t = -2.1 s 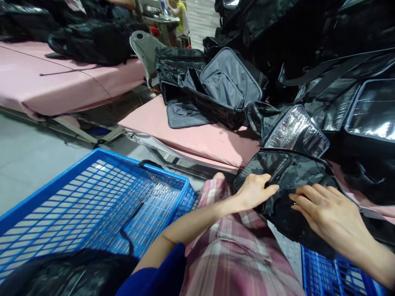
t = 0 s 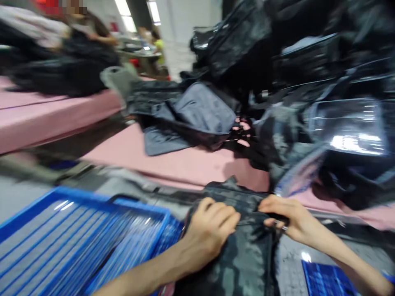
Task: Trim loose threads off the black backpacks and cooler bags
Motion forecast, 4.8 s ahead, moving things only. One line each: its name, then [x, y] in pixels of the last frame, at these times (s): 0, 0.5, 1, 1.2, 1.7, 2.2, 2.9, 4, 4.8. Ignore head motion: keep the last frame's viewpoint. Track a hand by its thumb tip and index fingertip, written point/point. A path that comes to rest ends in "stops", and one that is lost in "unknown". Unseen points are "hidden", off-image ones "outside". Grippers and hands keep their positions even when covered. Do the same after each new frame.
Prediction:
black camouflage cooler backpack: [253, 222] [239, 230] [233, 222] [229, 218] [226, 217] [230, 214] [232, 189] [257, 182] [254, 191]
small black thread snips: [275, 217] [243, 193] [227, 184] [225, 183] [224, 187] [220, 181] [261, 172] [293, 228] [295, 234]
left hand: [229, 225]/[234, 219] [225, 234]/[230, 223] [222, 233]/[227, 223] [216, 226]/[222, 217] [204, 186]/[206, 185] [205, 184]/[206, 187] [210, 178]/[209, 169] [198, 179]/[202, 168] [233, 188]/[238, 184]
right hand: [267, 220]/[260, 219] [244, 197]/[243, 189] [222, 186]/[223, 184] [221, 184]/[223, 181] [223, 188]/[225, 185] [220, 181]/[220, 180] [262, 186]/[265, 173] [282, 221]/[280, 213] [287, 227]/[289, 218]

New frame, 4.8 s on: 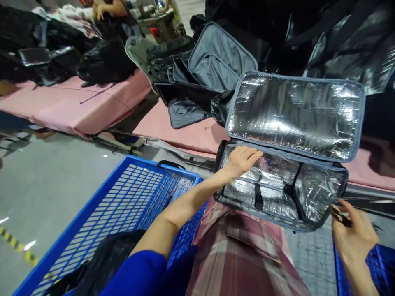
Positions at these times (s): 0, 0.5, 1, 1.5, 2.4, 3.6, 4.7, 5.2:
black camouflage cooler backpack: [285, 160] [283, 160] [282, 160] [283, 161] [282, 162] [282, 166] [291, 169] [286, 163]
small black thread snips: [341, 215] [326, 195] [311, 176] [298, 158] [294, 172] [289, 153] hidden hidden
left hand: [257, 155]/[263, 152] [261, 156]/[260, 156] [274, 154]/[273, 157] [273, 154]/[277, 157] [247, 157]/[248, 155] [266, 154]/[263, 158] [232, 142]/[227, 136] [227, 152]/[226, 147]

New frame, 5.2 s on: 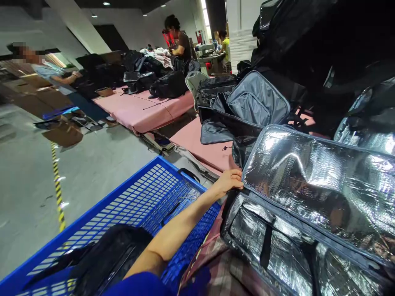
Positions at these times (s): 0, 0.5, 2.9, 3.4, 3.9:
black camouflage cooler backpack: [309, 222] [308, 212] [278, 250] [285, 240] [291, 229]
left hand: [243, 187]/[243, 180] [242, 194]/[243, 186] [214, 232]/[217, 224] unknown

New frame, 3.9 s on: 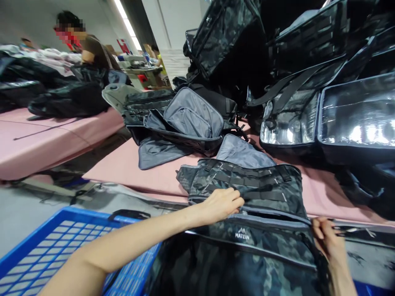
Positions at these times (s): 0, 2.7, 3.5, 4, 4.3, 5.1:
black camouflage cooler backpack: [242, 226] [226, 225] [219, 211] [213, 209] [208, 212] [218, 209]
small black thread snips: hidden [247, 260] [204, 211] [211, 167] [212, 170] [214, 173]
left hand: [238, 210]/[237, 208] [178, 223]/[176, 228] [173, 203]/[173, 197] [173, 195]/[175, 190] [190, 180]/[193, 174] [195, 177]/[200, 174]

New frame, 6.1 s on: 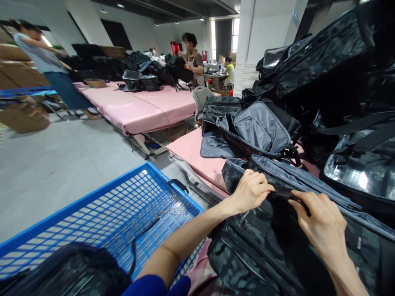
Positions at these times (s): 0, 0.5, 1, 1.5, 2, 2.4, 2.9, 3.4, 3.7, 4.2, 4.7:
black camouflage cooler backpack: [293, 234] [294, 235] [296, 239] [295, 241] [295, 240] [295, 239] [296, 238] [292, 248] [299, 255] [317, 268] [315, 261]
small black thread snips: [290, 197] [309, 201] [299, 199] [319, 204] [292, 202] [288, 202] [295, 208] outside outside outside outside
left hand: [269, 190]/[273, 190] [272, 191]/[272, 190] [276, 184]/[271, 186] [271, 188]/[273, 191] [270, 194]/[271, 195] [269, 195]/[271, 197] [265, 190]/[268, 191] [248, 196]/[260, 196] [342, 257]/[361, 263] outside outside
right hand: [292, 200]/[294, 195] [306, 194]/[300, 190] [296, 199]/[297, 194] [312, 203]/[314, 195] [296, 207]/[296, 201] [292, 208]/[291, 201] [297, 210]/[295, 206] outside outside outside outside

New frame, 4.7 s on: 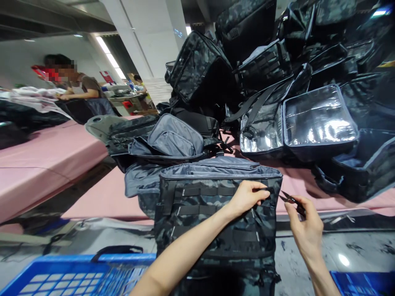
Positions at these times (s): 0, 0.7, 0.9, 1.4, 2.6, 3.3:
small black thread snips: [293, 202] [292, 202] [288, 202] [290, 204] [293, 209] [284, 222]
left hand: [270, 194]/[269, 197] [270, 196]/[272, 197] [269, 196]/[273, 197] [267, 196]/[269, 197] [267, 198]/[268, 198] [230, 203]/[241, 199]
right hand: [286, 201]/[292, 195] [288, 201]/[288, 199] [288, 204]/[289, 204] [290, 207]/[292, 204] [292, 201]/[291, 203] [272, 218]/[272, 220]

